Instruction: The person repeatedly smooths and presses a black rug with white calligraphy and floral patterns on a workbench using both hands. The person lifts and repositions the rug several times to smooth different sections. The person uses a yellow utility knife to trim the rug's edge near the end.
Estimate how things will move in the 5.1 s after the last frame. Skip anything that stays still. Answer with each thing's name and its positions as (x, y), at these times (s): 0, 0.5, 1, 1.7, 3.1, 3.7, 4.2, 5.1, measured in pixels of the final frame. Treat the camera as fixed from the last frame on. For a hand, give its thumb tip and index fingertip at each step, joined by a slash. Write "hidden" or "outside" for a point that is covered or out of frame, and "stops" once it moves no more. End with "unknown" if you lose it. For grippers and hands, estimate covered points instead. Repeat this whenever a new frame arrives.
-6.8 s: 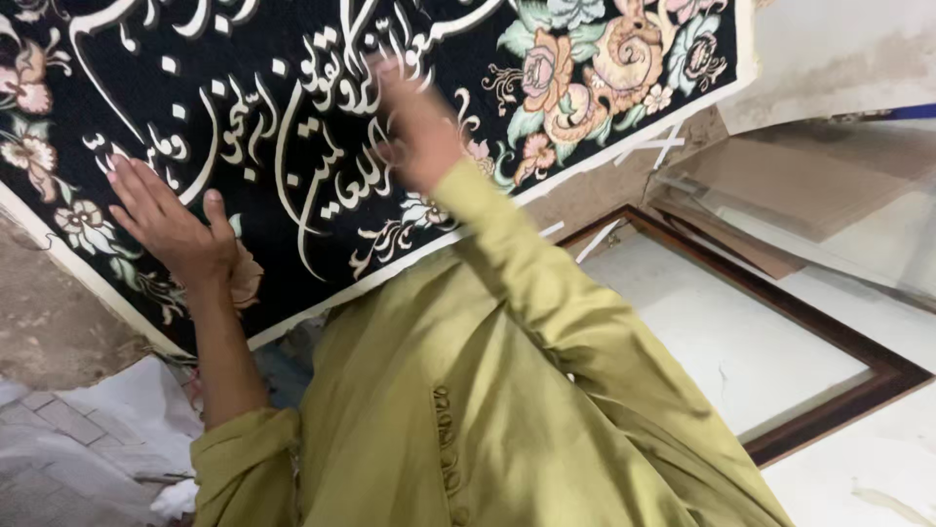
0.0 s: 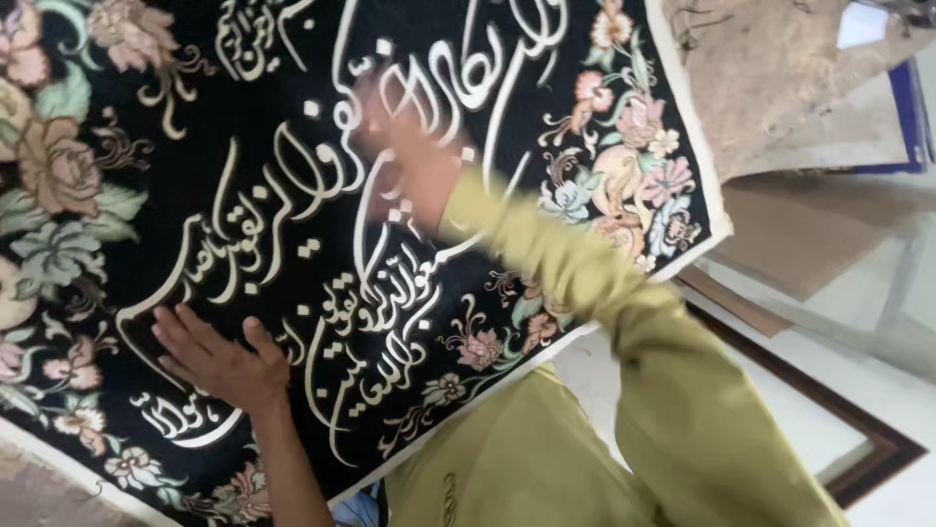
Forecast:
left hand: (246, 314)/(178, 307) (233, 322)/(166, 318) (228, 308)/(161, 297) (222, 304)/(154, 295) (207, 280)/(130, 268) (205, 273)/(131, 260) (210, 263)/(136, 248) (200, 271)/(121, 256)

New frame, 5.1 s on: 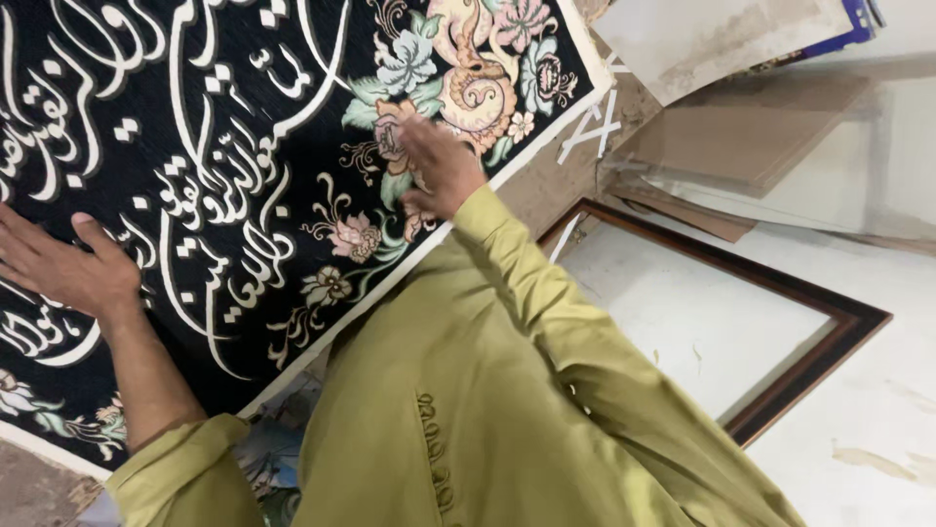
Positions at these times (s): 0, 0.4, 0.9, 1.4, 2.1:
left hand: (82, 214)/outside (73, 221)/outside (72, 229)/outside (73, 232)/outside (74, 239)/outside
right hand: (408, 192)/(405, 127) (479, 89)/(504, 23) (473, 99)/(498, 35) (397, 154)/(391, 73) (469, 20)/outside

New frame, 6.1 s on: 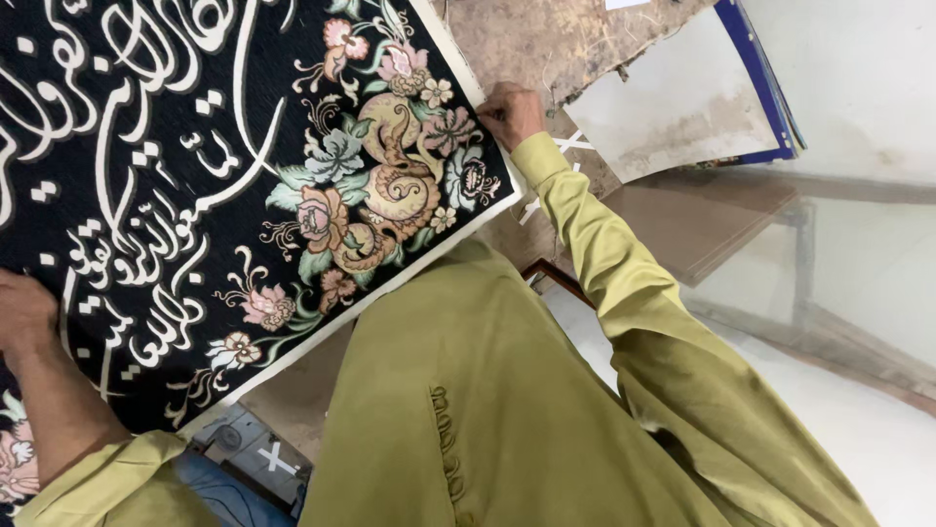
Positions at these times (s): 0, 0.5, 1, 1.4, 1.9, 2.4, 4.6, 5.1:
black rug with white calligraphy and floral border: (110, 124) (105, 115) (83, 142) (98, 147) (83, 146) stops
right hand: (482, 121)/(477, 108) (506, 157)/(503, 148) (488, 188)/(483, 176) (125, 285)/(71, 212) (172, 198)/(150, 111) (325, 39)/outside (5, 119)/outside unknown

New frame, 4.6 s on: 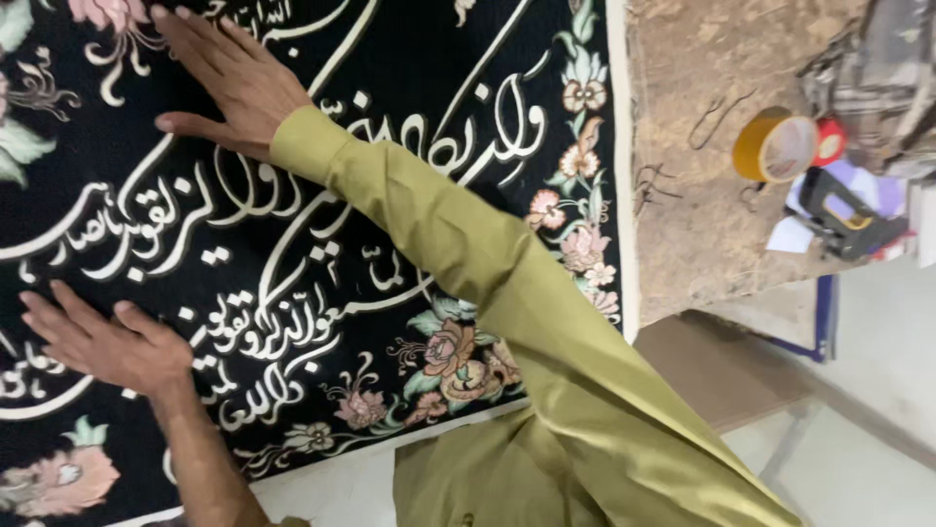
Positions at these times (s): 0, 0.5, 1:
left hand: (116, 302)/(56, 283) (93, 319)/(29, 303) (98, 300)/(32, 281)

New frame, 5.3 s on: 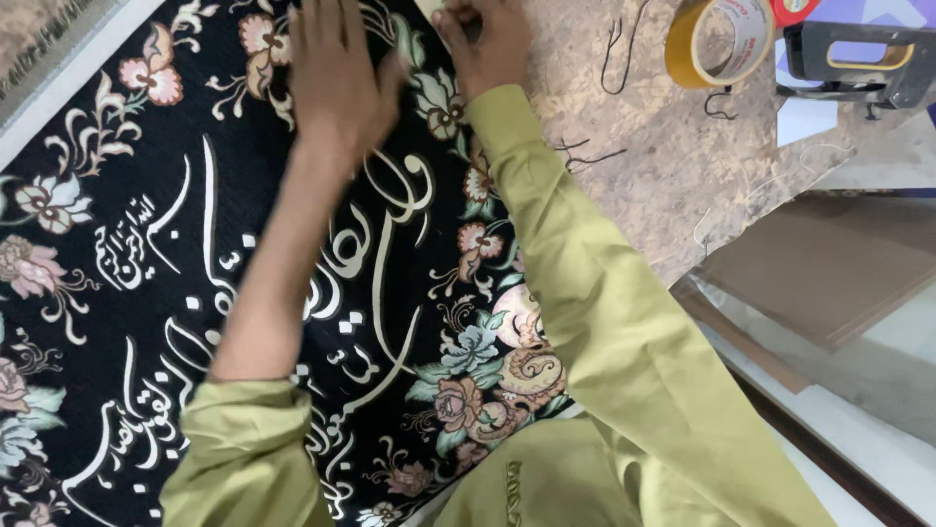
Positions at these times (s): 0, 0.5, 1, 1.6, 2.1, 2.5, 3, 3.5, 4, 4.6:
black rug with white calligraphy and floral border: (241, 322) (246, 323) (236, 340) (218, 312) (236, 318) (229, 312) (216, 300) (222, 289) (219, 300) (242, 343)
right hand: (442, 14)/(456, 10) outside (544, 84)/(560, 52) (544, 184)/(570, 178) (526, 164)/(556, 162) (570, 232)/(600, 231) (600, 261)/(624, 249) (533, 277)/(565, 208) (543, 289)/(551, 213) (597, 287)/(585, 247)

